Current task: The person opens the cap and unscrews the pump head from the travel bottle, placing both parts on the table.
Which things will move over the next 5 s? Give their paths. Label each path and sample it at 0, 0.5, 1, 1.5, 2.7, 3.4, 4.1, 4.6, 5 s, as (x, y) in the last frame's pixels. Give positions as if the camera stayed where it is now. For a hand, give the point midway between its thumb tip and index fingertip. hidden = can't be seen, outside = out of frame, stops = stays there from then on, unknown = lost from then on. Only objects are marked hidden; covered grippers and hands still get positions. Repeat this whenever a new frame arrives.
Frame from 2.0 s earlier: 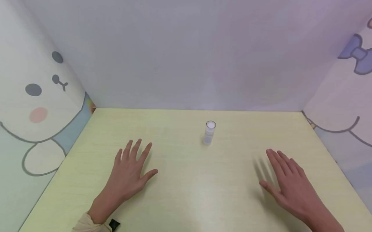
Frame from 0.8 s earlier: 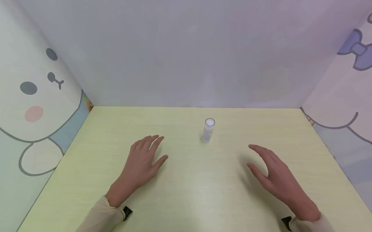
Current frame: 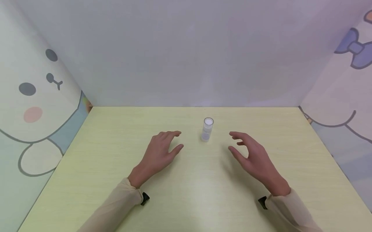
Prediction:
clear travel bottle body: (206, 134) (206, 134) (206, 134) (206, 134) (207, 134) (202, 141) (201, 147) (201, 149) (202, 151)
clear plastic cap: (208, 124) (208, 124) (208, 124) (208, 124) (211, 124) (218, 132) (219, 143) (218, 143) (219, 140)
white pump head: (208, 124) (208, 124) (208, 124) (208, 124) (211, 125) (216, 132) (218, 143) (217, 143) (218, 140)
left hand: (181, 141) (187, 137) (195, 135) (203, 133) (206, 134) (207, 142) (203, 150) (204, 151) (206, 152)
right hand: (232, 143) (224, 137) (218, 131) (212, 126) (213, 126) (220, 130) (214, 147) (213, 148) (219, 140)

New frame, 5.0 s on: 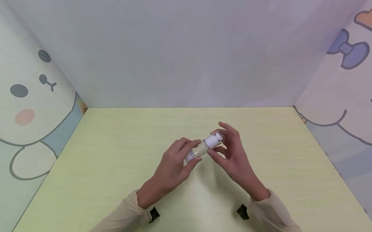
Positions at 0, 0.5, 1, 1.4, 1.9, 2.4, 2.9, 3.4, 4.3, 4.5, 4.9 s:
clear travel bottle body: (197, 151) (198, 151) (198, 152) (199, 151) (198, 149) (191, 151) (184, 149) (182, 148) stops
clear plastic cap: (214, 140) (214, 137) (214, 137) (216, 137) (214, 137) (218, 134) (217, 138) (216, 145) (222, 149) (221, 151) (220, 152)
white pump head: (213, 140) (213, 137) (213, 137) (215, 138) (212, 138) (206, 141) (198, 138) (195, 137) stops
left hand: (201, 153) (203, 152) (203, 151) (204, 151) (201, 151) (195, 153) (187, 151) (185, 150) unknown
right hand: (214, 141) (214, 138) (215, 137) (217, 136) (218, 136) (222, 134) (221, 138) (215, 148) (221, 152) stops

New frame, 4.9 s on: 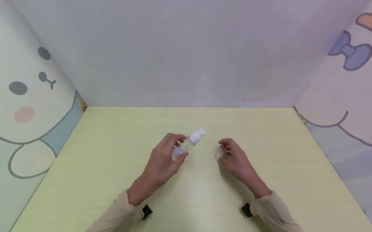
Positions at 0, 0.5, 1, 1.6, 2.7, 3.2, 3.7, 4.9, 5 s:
clear travel bottle body: (183, 147) (183, 147) (184, 148) (186, 150) (192, 155) (192, 158) stops
white pump head: (197, 136) (198, 136) (198, 137) (200, 138) (207, 143) (208, 145) (211, 148) (213, 150) (213, 151)
left hand: (186, 149) (186, 149) (187, 150) (189, 152) (196, 158) (197, 159) stops
right hand: (222, 151) (221, 151) (222, 145) (218, 141) (208, 146) (207, 147) (210, 150) (214, 151) (214, 152)

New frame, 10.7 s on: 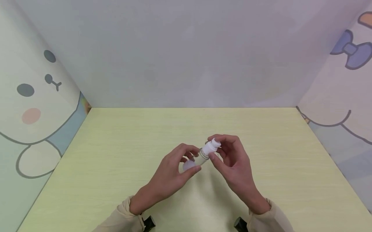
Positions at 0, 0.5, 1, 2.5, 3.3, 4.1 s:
clear travel bottle body: (194, 161) (194, 159) (187, 156) (177, 151) (176, 150) (184, 156)
white pump head: (211, 147) (214, 143) (212, 142) hidden hidden (204, 161)
left hand: (201, 163) (198, 162) (190, 159) (179, 155) (178, 152) (186, 158)
right hand: (214, 149) (217, 145) (211, 144) (202, 166) (199, 163) (217, 169)

